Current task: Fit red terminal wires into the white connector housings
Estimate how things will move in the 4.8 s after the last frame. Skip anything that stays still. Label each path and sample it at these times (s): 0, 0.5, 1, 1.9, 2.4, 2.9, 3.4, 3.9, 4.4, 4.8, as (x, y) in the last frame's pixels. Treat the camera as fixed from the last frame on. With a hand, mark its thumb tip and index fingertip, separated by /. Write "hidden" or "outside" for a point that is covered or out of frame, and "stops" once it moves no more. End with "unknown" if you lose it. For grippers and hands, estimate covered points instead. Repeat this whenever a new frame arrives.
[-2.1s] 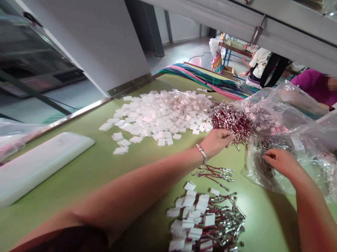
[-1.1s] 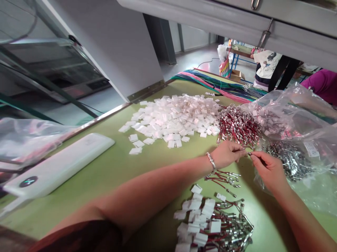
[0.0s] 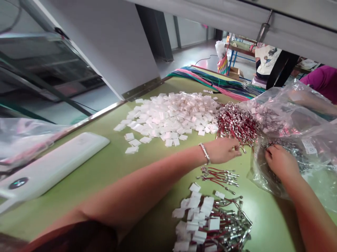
red terminal wire: (242, 148) (245, 153) (244, 162) (241, 161) (233, 166) hidden hidden hidden hidden hidden
red terminal wire: hidden hidden hidden hidden hidden hidden (236, 143) (237, 151) (236, 142) (244, 147)
left hand: (241, 151)/(237, 154) (243, 153)/(240, 161) (236, 163)/(237, 164) (233, 165)/(232, 164) (236, 164)/(227, 165) (230, 151)/(221, 152) (235, 146)/(234, 150) (246, 142)/(247, 147) (239, 136)/(239, 142) (244, 148)/(243, 153)
right hand: (268, 151)/(268, 155) (250, 156)/(246, 157) (248, 164)/(250, 173) (245, 155)/(245, 161) (245, 147)/(243, 148) (246, 150)/(243, 148) (247, 146)/(245, 147) (234, 155)/(234, 164) (268, 149)/(268, 151) (253, 151)/(249, 150)

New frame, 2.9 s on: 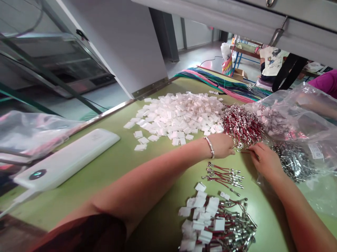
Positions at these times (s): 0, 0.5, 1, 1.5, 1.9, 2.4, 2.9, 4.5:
red terminal wire: hidden (242, 145) (243, 153) (242, 144) (250, 149) (246, 161) (234, 168) hidden
left hand: (235, 152)/(226, 154) (241, 148)/(240, 151) (252, 144)/(253, 150) (244, 138)/(244, 144) (250, 150)/(248, 155) (241, 158)/(243, 161) (242, 158)/(235, 164) unknown
right hand: (251, 152)/(248, 150) (253, 148)/(250, 149) (240, 156)/(239, 166) (272, 152)/(272, 154) (259, 153)/(254, 152) (248, 162)/(247, 170) (271, 162)/(269, 161) (275, 150)/(273, 155)

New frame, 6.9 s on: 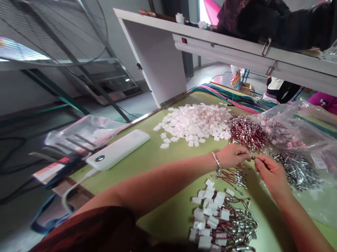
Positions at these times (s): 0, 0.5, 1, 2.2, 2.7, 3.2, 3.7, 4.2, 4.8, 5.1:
red terminal wire: (250, 157) (240, 170) hidden hidden hidden hidden hidden hidden hidden hidden
bunch of red terminal wires: (232, 176) (232, 176) (241, 181) (229, 156) (229, 153) stops
left hand: (249, 158)/(248, 163) (236, 170)/(234, 171) unknown
right hand: (255, 161)/(252, 162) (241, 170)/(245, 180) (231, 178)/(223, 165) (241, 157)/(240, 159) (241, 158)/(238, 159) (238, 158)/(236, 160) (237, 158)/(237, 167) (235, 163)/(240, 173) (236, 161)/(241, 172) (237, 156)/(237, 167)

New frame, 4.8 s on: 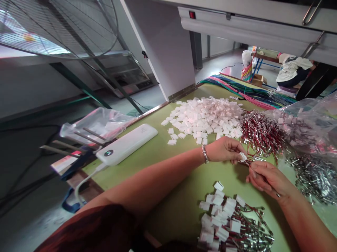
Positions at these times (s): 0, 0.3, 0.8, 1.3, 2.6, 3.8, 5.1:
white connector housing: (243, 157) (244, 154) (246, 161) (237, 184) stops
red terminal wire pair: (250, 165) (251, 160) (250, 165) (250, 193) hidden hidden hidden
left hand: (246, 162)/(246, 158) (248, 157)/(245, 154) (248, 164)/(246, 163) (213, 144)/(212, 143) (236, 167)/(238, 160) (238, 169)/(236, 166) (230, 154)/(232, 153)
right hand: (251, 165)/(256, 179) (252, 159)/(250, 172) (246, 167)/(250, 178) (245, 168)/(245, 170) (240, 171)/(242, 181) (238, 174)/(243, 185) (243, 167)/(241, 170)

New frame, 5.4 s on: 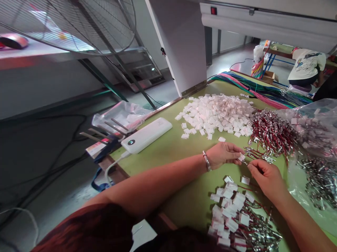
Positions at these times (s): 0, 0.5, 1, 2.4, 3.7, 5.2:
white connector housing: (241, 157) (244, 162) (244, 160) (234, 175) (234, 175) hidden
white connector housing: (222, 139) (222, 139) (222, 139) (229, 146) (243, 162) hidden
red terminal wire pair: (247, 163) (250, 166) (249, 164) (246, 183) hidden hidden
red terminal wire pair: hidden hidden hidden (249, 156) (248, 166) hidden
left hand: (245, 156)/(243, 154) (248, 163)/(245, 161) (246, 160)/(244, 158) (231, 147)/(233, 143) (244, 164)/(245, 162) (238, 155)/(241, 152)
right hand: (249, 165)/(249, 172) (249, 166)/(249, 173) (247, 165)/(247, 174) (252, 161)/(254, 163) (246, 167)/(248, 176) (248, 166)/(246, 169)

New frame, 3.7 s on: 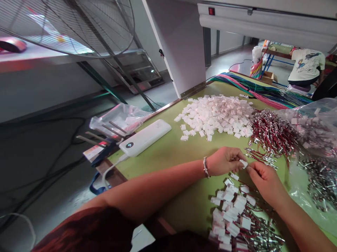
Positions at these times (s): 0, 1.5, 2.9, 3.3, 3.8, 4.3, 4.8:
white connector housing: hidden (237, 154) (242, 165) (243, 162) hidden hidden hidden
red terminal wire pair: hidden (246, 162) (248, 169) (249, 167) hidden hidden hidden
left hand: (244, 166)/(245, 164) (238, 156)/(241, 153) (248, 167)/(247, 165) (239, 149)/(241, 141) (196, 111)/(193, 111) (209, 115)/(205, 109) (230, 152)/(224, 148)
right hand: (247, 169)/(249, 178) (249, 167)/(246, 171) (246, 171)/(245, 178) (245, 170)/(245, 176) (247, 186)/(257, 198) (255, 163)/(255, 165) (257, 163)/(257, 164)

